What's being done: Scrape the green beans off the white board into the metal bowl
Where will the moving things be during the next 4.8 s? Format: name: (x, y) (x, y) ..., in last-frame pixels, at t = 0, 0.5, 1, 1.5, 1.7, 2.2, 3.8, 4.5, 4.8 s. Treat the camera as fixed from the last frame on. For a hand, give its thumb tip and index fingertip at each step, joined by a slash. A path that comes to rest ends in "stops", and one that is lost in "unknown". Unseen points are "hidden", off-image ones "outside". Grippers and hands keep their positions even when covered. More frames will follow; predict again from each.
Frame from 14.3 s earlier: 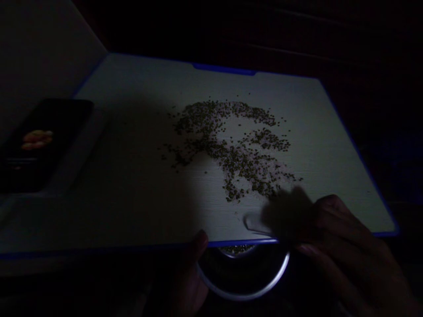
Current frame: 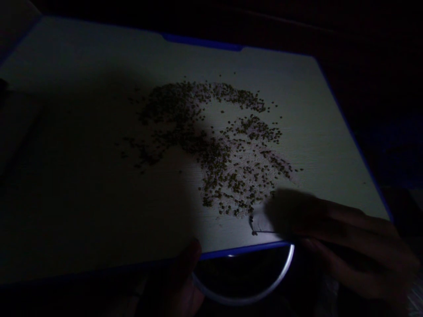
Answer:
clear plastic scraper: (279, 232) (279, 246) (277, 240) (279, 241) (277, 222) (275, 235) hidden (279, 206) (280, 210)
left hand: (191, 235)/(198, 208) (186, 240)/(189, 239) (189, 242)/(183, 237) (187, 235)/(194, 219) (186, 239)/(193, 223) (188, 239)/(195, 224) unknown
right hand: (302, 239)/(294, 232) (307, 248)/(297, 255) (303, 243)/(293, 240) (306, 243)/(295, 242) (303, 231)/(293, 223) (301, 245)/(288, 240) unknown

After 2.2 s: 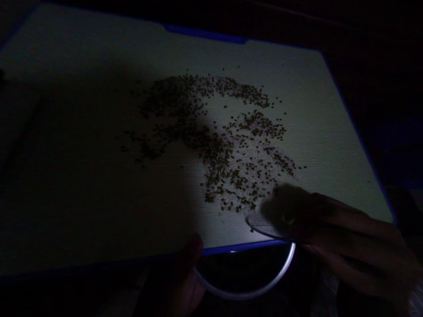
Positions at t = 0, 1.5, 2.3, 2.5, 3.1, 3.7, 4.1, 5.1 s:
clear plastic scraper: (278, 232) hidden (283, 203) (283, 207) (280, 224) (276, 208) (276, 224) (276, 222)

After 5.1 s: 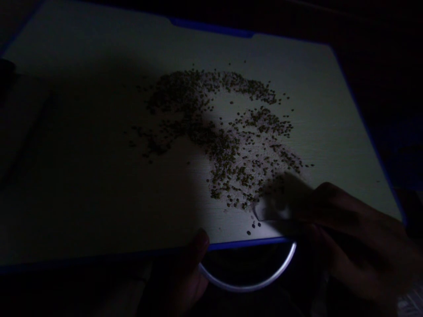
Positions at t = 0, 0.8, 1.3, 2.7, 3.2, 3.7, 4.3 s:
clear plastic scraper: (283, 219) (279, 226) (276, 231) (289, 188) (275, 187) (263, 212) (261, 218)
left hand: (204, 227)/(203, 210) (200, 227)/(205, 215) (202, 230)/(205, 210) (195, 231)/(197, 215) (193, 231)/(200, 225) (194, 230)/(198, 224) (191, 231)/(198, 216)
right hand: (300, 228)/(297, 223) (298, 234)/(291, 231) (294, 236)/(287, 236) (303, 202)/(302, 204) (292, 209)/(284, 196) (288, 229)/(278, 215) (284, 232)/(279, 217)

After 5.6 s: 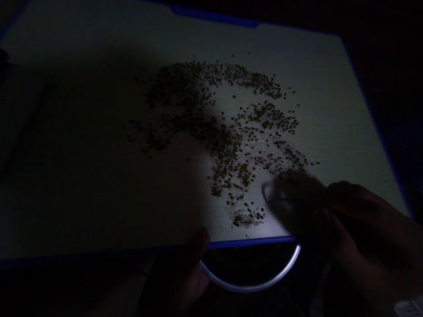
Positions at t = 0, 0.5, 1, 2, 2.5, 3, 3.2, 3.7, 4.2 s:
clear plastic scraper: (295, 200) (286, 220) (286, 219) (285, 218) (281, 214) (277, 222) (278, 215) (281, 221) (285, 224)
left hand: (198, 229)/(202, 224) (203, 228)/(201, 228) (206, 229)/(204, 226) (198, 229)/(202, 214) (196, 230)/(204, 219) (195, 229)/(202, 208) (197, 228)/(206, 207) (195, 227)/(202, 208) (194, 226)/(206, 206)
right hand: (312, 211)/(308, 205) (307, 226)/(303, 217) unknown

